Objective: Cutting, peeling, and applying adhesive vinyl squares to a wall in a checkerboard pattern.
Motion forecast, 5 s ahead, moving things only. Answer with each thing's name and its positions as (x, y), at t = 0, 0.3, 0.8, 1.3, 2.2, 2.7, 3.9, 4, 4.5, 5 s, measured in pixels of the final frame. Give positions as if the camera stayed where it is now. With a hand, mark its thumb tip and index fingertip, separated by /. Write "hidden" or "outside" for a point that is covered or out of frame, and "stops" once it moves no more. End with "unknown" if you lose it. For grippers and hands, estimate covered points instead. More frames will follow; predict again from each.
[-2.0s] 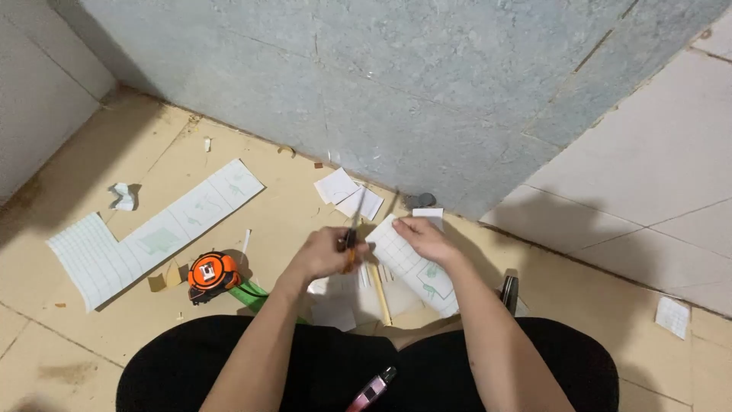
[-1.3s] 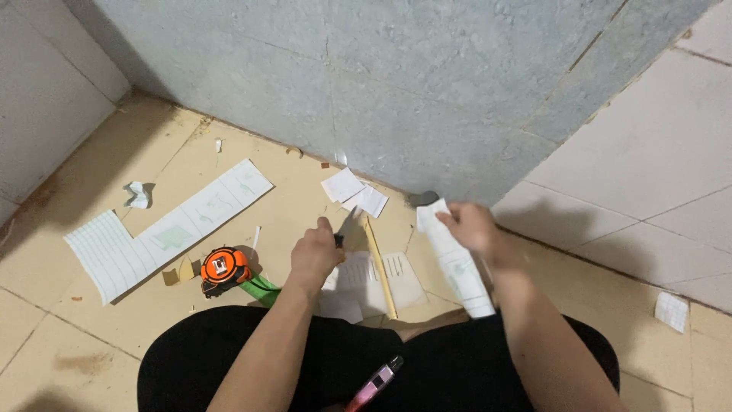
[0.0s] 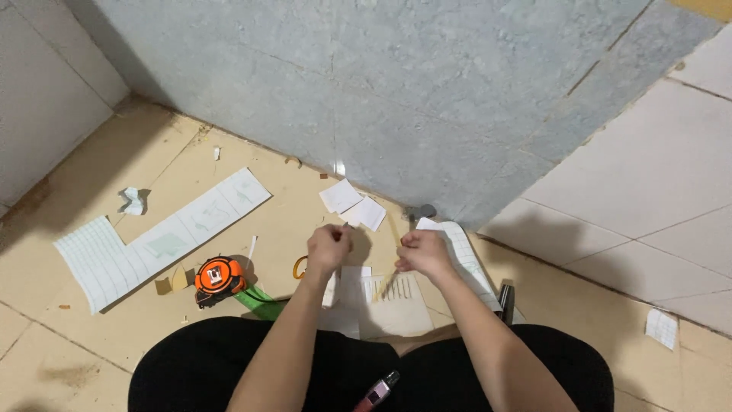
translucent slotted plastic scraper: (393, 303) (393, 303) (393, 303) (393, 303) (393, 303) (393, 303) (393, 303) (393, 303) (393, 303) (408, 310)
thin yellow and white vinyl strip: (395, 275) (421, 239) (385, 265) (402, 245) (435, 295) (466, 280) hidden hidden hidden hidden
left hand: (350, 233)/(346, 234) (384, 242)/(383, 245) (376, 247)/(383, 241) (336, 257)/(335, 254) (413, 264)/(415, 261) (433, 272)/(443, 267) (400, 314)/(406, 277) (392, 302)/(398, 279) (358, 300)/(359, 271) (349, 306)/(342, 275)
right hand: (401, 252)/(403, 246) (390, 244)/(392, 238) (382, 249)/(383, 239) (405, 237)/(400, 231) (411, 215)/(405, 229) (464, 201)/(443, 220) (386, 225)/(384, 245) (377, 223)/(376, 249) (384, 245)/(400, 257) (405, 313)/(413, 288)

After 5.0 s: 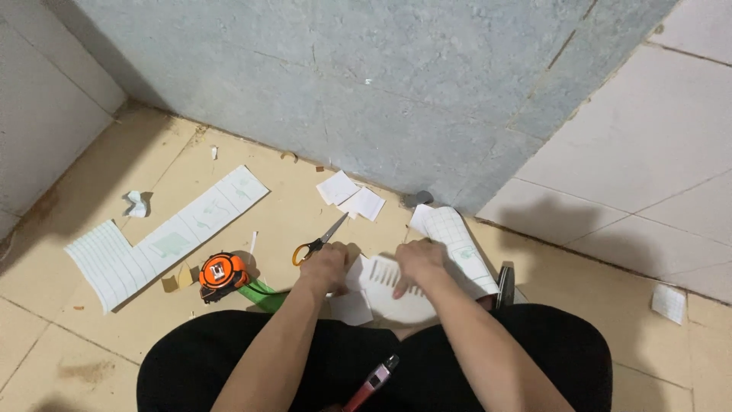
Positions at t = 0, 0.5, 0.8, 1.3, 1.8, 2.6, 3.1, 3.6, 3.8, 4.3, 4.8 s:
yellow vinyl sheet with white grid backing: (461, 250) (461, 250) (461, 250) (461, 250) (461, 250) (461, 250) (461, 250) (452, 219) (426, 172) (363, 145) (378, 193)
translucent slotted plastic scraper: (396, 290) (412, 241) (417, 233) (415, 242) (405, 270) stops
left hand: (345, 292)/(338, 262) (350, 262)/(344, 250) (386, 281)/(374, 266) (399, 292)/(392, 289) (363, 246)/(361, 241) (394, 257)/(401, 254) (242, 299)/(249, 275) (133, 348)/(143, 323) (341, 241)/(327, 236) (335, 213)/(359, 190) (370, 234)/(369, 232)
right hand: (401, 296)/(408, 272) (411, 241)/(415, 235) (415, 233)/(424, 231) (417, 238)/(425, 242) (415, 223)/(425, 223) (410, 211)/(378, 210) (360, 233)/(365, 195) (439, 229)/(443, 224) (423, 216)/(414, 201) (384, 203)/(399, 192) (378, 254)/(386, 235)

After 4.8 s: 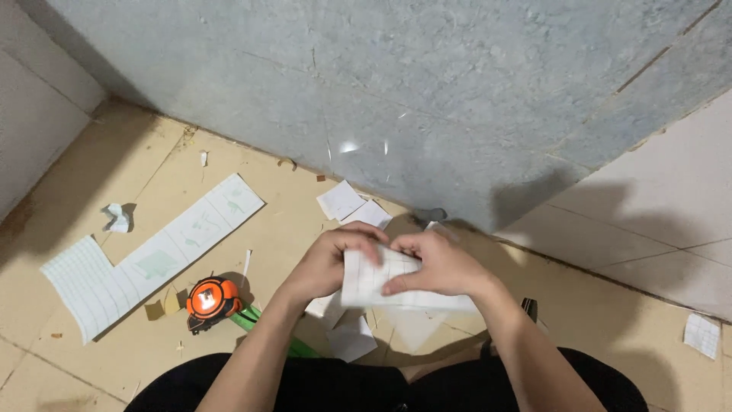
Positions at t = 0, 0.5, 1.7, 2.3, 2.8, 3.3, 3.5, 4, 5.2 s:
orange-handled scissors: (324, 279) (324, 279) (286, 198) (326, 237) (319, 220) (361, 278) (361, 272) (362, 271) (369, 257)
yellow vinyl sheet with white grid backing: (395, 280) (417, 261) (401, 220) (393, 263) (424, 233) (422, 225) (418, 227) (416, 228) (402, 236)
left hand: (376, 270)/(376, 269) (352, 215)/(353, 211) (306, 223)/(307, 192) (357, 241)/(343, 221) (352, 248)/(341, 221) (358, 308)/(368, 294) (363, 302)/(372, 287) (368, 294)/(364, 291) (375, 288)/(358, 282)
right hand: (386, 295)/(394, 268) (404, 230)/(406, 233) (419, 223)/(421, 207) (393, 249)/(391, 236) (439, 228)/(443, 233) (442, 227)/(439, 223) (439, 229)/(434, 224) (433, 227)/(437, 230) (421, 237)/(426, 242)

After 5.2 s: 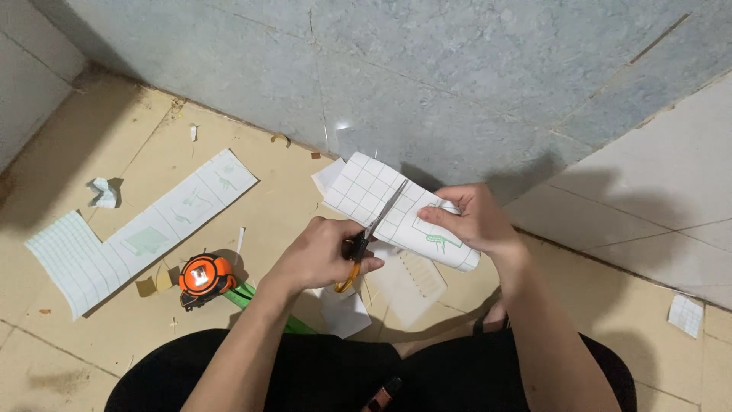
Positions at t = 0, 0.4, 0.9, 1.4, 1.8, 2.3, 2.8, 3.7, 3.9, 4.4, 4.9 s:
orange-handled scissors: (367, 233) (366, 230) (349, 217) (344, 203) (350, 203) (344, 205) (345, 209) (347, 217) (328, 199) (338, 200) (335, 201)
yellow vinyl sheet with white grid backing: (401, 212) (403, 210) (423, 218) (404, 218) (399, 221) (397, 230) (386, 224) (388, 246) (405, 235) (411, 245) (410, 236)
left hand: (373, 264)/(355, 258) (375, 262)/(354, 259) (369, 243)/(366, 216) (374, 224)/(361, 201) (380, 232)/(361, 222) (373, 235)/(360, 218) (396, 238)/(382, 216) (371, 213)/(364, 216) (368, 203)/(350, 179) (378, 227)/(362, 194) (370, 221)/(355, 188)
right hand: (420, 213)/(424, 219) (419, 212)/(424, 217) (424, 202)/(428, 214) (414, 235)/(415, 222) (410, 230)/(411, 223) (435, 206)/(430, 214) (383, 231)/(389, 210) (396, 231)/(389, 218) (401, 227)/(403, 206) (397, 235)/(405, 221) (402, 220)/(409, 215)

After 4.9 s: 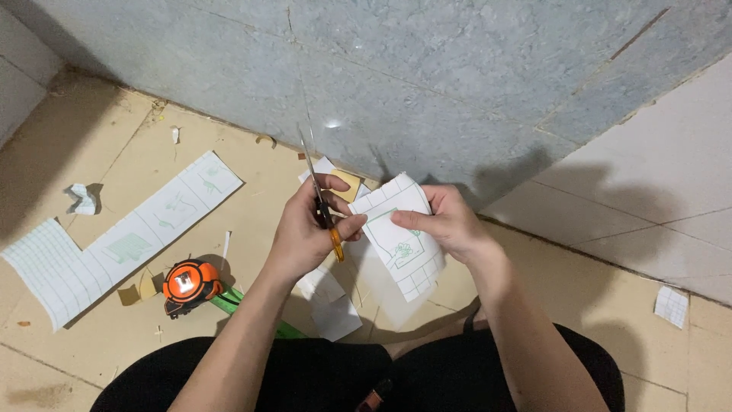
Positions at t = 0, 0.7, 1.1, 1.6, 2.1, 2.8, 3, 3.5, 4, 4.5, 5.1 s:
orange-handled scissors: (321, 201) (323, 200) (348, 224) (367, 255) (367, 248) (363, 238) (365, 235) (363, 231) (365, 224) (379, 233) (375, 231)
yellow vinyl sheet with white grid backing: (398, 236) (387, 201) (405, 181) (429, 158) (425, 160) (417, 161) (419, 161) (414, 165) (406, 175) (422, 191) (415, 194)
left hand: (358, 222)/(342, 189) (354, 224)/(342, 198) (368, 232)/(365, 224) (392, 281)/(381, 256) (393, 273)/(384, 247) (389, 263)/(380, 238) (391, 262)/(380, 235) (386, 255)/(374, 220) (387, 251)/(360, 192) (399, 265)/(374, 202) (400, 260)/(371, 205)
right hand: (390, 220)/(397, 214) (440, 159)/(388, 175) (403, 214)/(404, 182) (406, 203)/(412, 169) (402, 204)/(412, 171) (393, 208)/(401, 182) (395, 207)/(400, 181) (390, 213)/(394, 185) (383, 221)/(387, 194) (410, 195)/(414, 175) (402, 195)/(405, 178)

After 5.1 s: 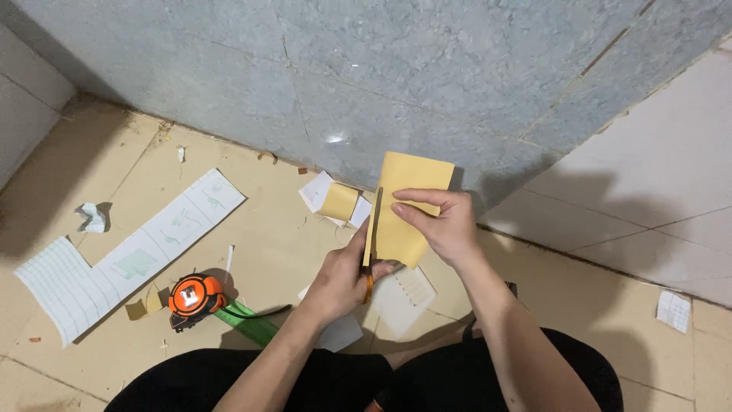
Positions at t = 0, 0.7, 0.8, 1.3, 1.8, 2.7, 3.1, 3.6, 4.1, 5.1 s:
orange-handled scissors: (372, 244) (365, 239) (364, 237) (360, 233) (355, 227) (327, 227) (319, 220) (350, 270) (360, 270) (356, 267)
yellow vinyl sheet with white grid backing: (409, 207) (400, 217) (400, 215) (391, 226) (387, 228) (388, 275) (395, 251) (430, 228) (429, 231) (423, 237)
thin yellow and white vinyl strip: hidden hidden hidden (357, 253) (361, 260) (394, 322) stops
left hand: (396, 271)/(368, 218) (388, 265)/(364, 218) (389, 264)/(363, 215) (383, 255)/(357, 213) (382, 251)/(366, 226) (348, 257)/(357, 215) (351, 241)/(345, 210) (374, 290)/(366, 260) (380, 302)/(369, 278) (374, 300)/(361, 270)
right hand: (397, 209)/(399, 192) (387, 220)/(387, 202) (386, 220)/(387, 201) (379, 234)/(376, 219) (374, 236)/(370, 222) (393, 257)/(378, 235) (386, 245)/(391, 240) (428, 216)/(437, 216) (420, 220)/(429, 220) (413, 228)/(421, 227)

